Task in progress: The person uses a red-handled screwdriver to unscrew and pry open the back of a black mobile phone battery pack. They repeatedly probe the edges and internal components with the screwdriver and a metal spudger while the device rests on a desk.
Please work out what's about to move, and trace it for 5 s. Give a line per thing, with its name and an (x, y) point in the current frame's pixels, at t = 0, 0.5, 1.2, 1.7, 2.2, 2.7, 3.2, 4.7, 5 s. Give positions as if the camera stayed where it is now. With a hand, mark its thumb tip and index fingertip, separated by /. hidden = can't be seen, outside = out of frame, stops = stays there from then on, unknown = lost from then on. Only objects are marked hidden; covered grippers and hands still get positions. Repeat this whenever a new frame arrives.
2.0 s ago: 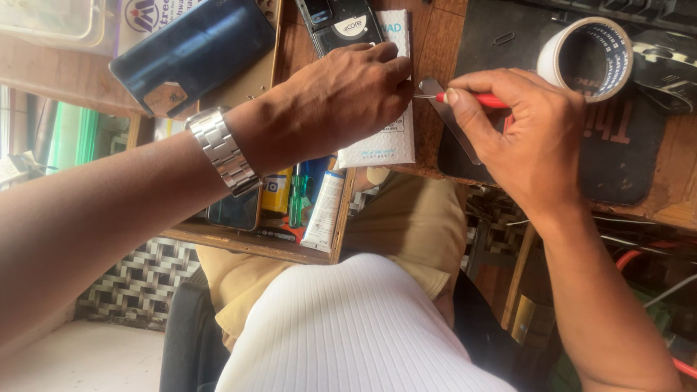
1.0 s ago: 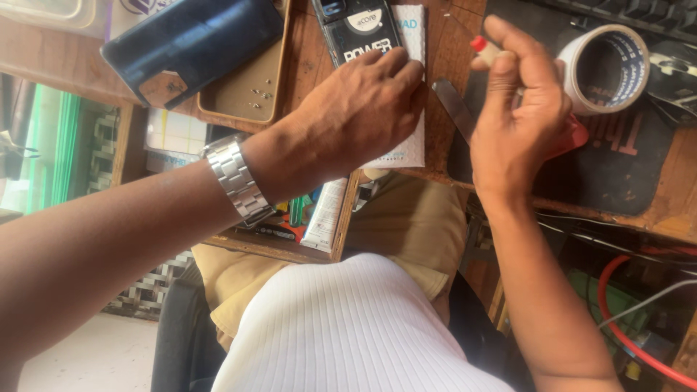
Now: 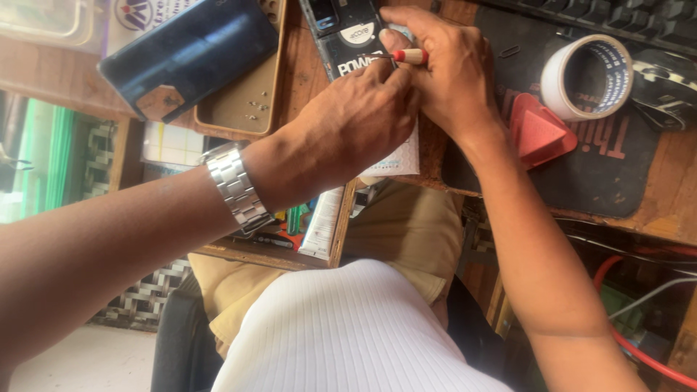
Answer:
red-handled screwdriver: (415, 56) (413, 59) (413, 61) (416, 61) (417, 61) (415, 64) (419, 65) (441, 57) (426, 120)
opened black phone with POWER battery: (362, 62) (363, 69) (364, 72) (367, 71) (367, 70) (366, 74) (370, 76) (349, 82) (319, 76)
left hand: (381, 123)/(388, 105) (398, 131)/(404, 116) (387, 133)/(408, 105) (391, 127)/(405, 104) (395, 127)/(403, 106) (382, 137)/(403, 107) (401, 133)/(415, 111) (358, 138)/(371, 110) (344, 161)/(346, 127)
right hand: (379, 32)/(386, 6) (387, 53)/outside (394, 59)/(380, 5) (390, 52)/(382, 8) (398, 56)/(381, 1) (393, 59)/(379, 6) (394, 60)/(385, 9) (398, 84)/(424, 39) (417, 121)/(436, 106)

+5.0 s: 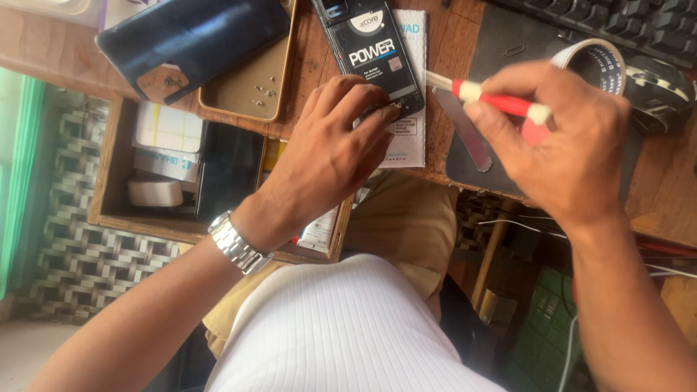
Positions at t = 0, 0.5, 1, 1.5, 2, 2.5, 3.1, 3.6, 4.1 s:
red-handled screwdriver: (485, 97) (435, 106) (421, 97) (401, 89) (408, 86) (396, 97) (397, 98) (380, 94) (385, 99)
opened black phone with POWER battery: (371, 51) (348, 46) (342, 45) (332, 44) stops
left hand: (388, 139)/(394, 105) (363, 139)/(378, 107) (355, 141)/(370, 106) (344, 145)/(359, 109) stops
right hand: (474, 98)/(497, 83) (417, 98)/(433, 97) (406, 99)/(420, 89) (386, 116)/(400, 86) (397, 106)/(409, 82) (393, 108)/(396, 95) (401, 108)/(426, 108) (375, 109)/(375, 88) (394, 108)/(402, 101)

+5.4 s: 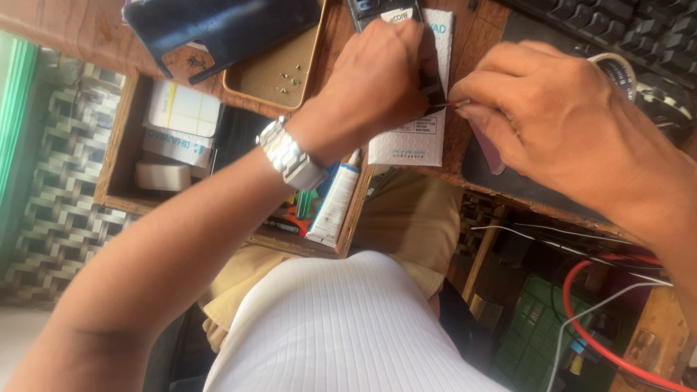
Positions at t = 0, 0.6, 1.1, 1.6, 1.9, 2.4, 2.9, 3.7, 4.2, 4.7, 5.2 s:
red-handled screwdriver: (468, 102) (459, 101) (476, 97) (477, 98) (469, 99) (473, 99) (475, 96) (474, 103) (475, 103) (482, 98) (466, 107)
right hand: (454, 110)/(456, 94) (471, 101)/(494, 114) (473, 114)/(462, 97) (467, 121)/(478, 97) (465, 110)/(473, 96) (470, 116)/(463, 99) (463, 113)/(460, 91) (468, 114)/(463, 95) (478, 103)/(490, 114) (473, 110)/(478, 98) (473, 111)/(473, 104)

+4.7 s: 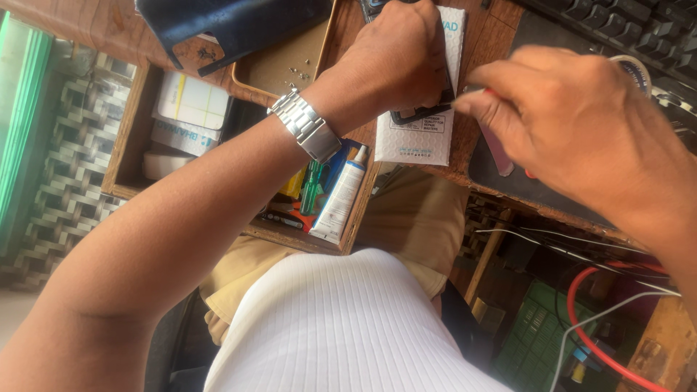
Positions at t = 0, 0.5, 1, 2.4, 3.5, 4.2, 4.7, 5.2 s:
red-handled screwdriver: (484, 95) (468, 102) (485, 93) (463, 106) (467, 117) (547, 102) (512, 80) (512, 80)
flat metal spudger: (494, 144) (494, 144) (494, 144) (494, 144) (494, 144) (494, 144) (494, 144) (489, 101)
opened black phone with POWER battery: (409, 47) (408, 46) (407, 47) (401, 50) (399, 57) (416, 44) (416, 44) (411, 39)
left hand: (430, 88)/(428, 46) (430, 89)/(425, 49) (429, 89)/(424, 45) (428, 95)/(420, 43) (428, 97)/(421, 83) (401, 113)/(411, 101) (413, 106)/(420, 91) (420, 102)/(427, 90)
right hand: (474, 106)/(479, 95) (473, 107)/(475, 101) (468, 107)/(477, 95) (468, 118)/(480, 117) (463, 130)/(463, 115) (534, 93)/(550, 87) (535, 106)/(546, 86) (480, 118)/(495, 106)

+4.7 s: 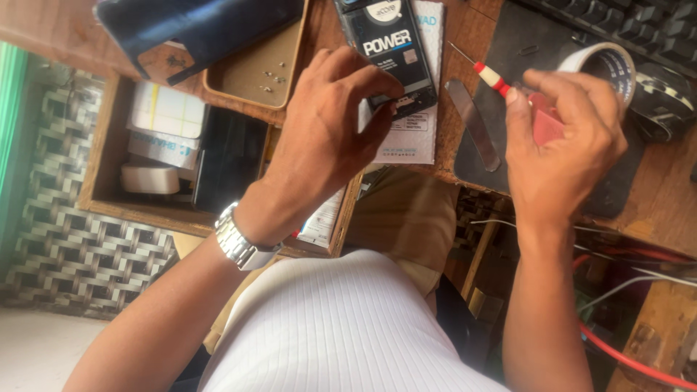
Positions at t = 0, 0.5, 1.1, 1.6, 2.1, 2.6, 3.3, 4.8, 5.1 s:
flat metal spudger: (473, 125) (466, 111) (456, 105) (458, 104) (454, 105) (452, 110) (447, 110) (435, 109) (434, 108)
opened black phone with POWER battery: (387, 42) (381, 39) (386, 30) (392, 26) (391, 26) (388, 29) (385, 30) (378, 30) (380, 31)
left hand: (388, 109)/(394, 93) (396, 104)/(402, 92) (410, 89)/(412, 76) (413, 83)/(417, 75) (415, 84)/(414, 79) (408, 90)/(411, 82) (405, 87)/(408, 81) stops
right hand: (517, 102)/(527, 81) (461, 116)/(475, 103) (452, 114)/(462, 88) (449, 106)/(454, 75) (445, 110)/(446, 74) (442, 112)/(449, 82) (439, 113)/(439, 79) (435, 110)/(435, 78) (432, 111)/(431, 78)

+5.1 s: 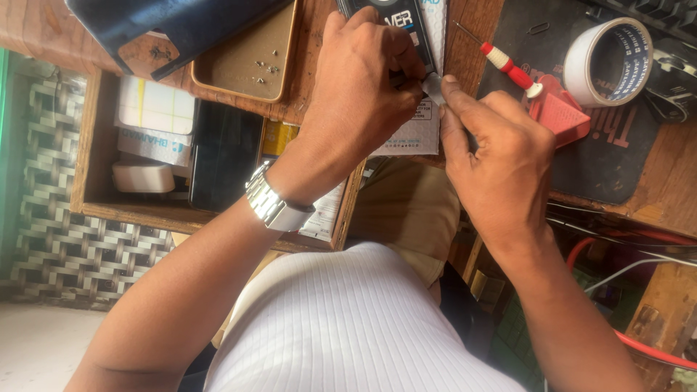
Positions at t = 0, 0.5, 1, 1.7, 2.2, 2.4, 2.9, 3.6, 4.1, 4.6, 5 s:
red-handled screwdriver: (501, 60) (501, 60) (501, 60) (501, 60) (501, 60) (501, 60) (525, 63) (544, 34) (479, 45) (483, 39) (484, 42)
flat metal spudger: (451, 110) (504, 88) (528, 96) (530, 98) (529, 100) (528, 99) hidden hidden hidden hidden hidden
opened black phone with POWER battery: (388, 22) (390, 23) (402, 31) (409, 30) (404, 29) (404, 31) (402, 36) (402, 30) (406, 33) (413, 27) (413, 31)
left hand: (413, 84)/(414, 78) (409, 84)/(411, 76) (457, 83)/(420, 88) (468, 59)/(449, 56) (441, 80)/(433, 78) (438, 95)/(421, 96) (439, 99)/(439, 88) (434, 106)/(439, 86) (444, 82)/(425, 86) (453, 82)/(454, 70) (455, 83)/(454, 73)
right hand: (445, 109)/(445, 74) (498, 85)/(508, 53) (523, 89)/(535, 63) (524, 95)/(533, 69) (523, 93)/(532, 64) (520, 95)/(531, 67) (527, 66)/(537, 62) (530, 46)/(543, 21) (475, 62)/(442, 15) (477, 55)/(443, 18) (472, 58)/(444, 23)

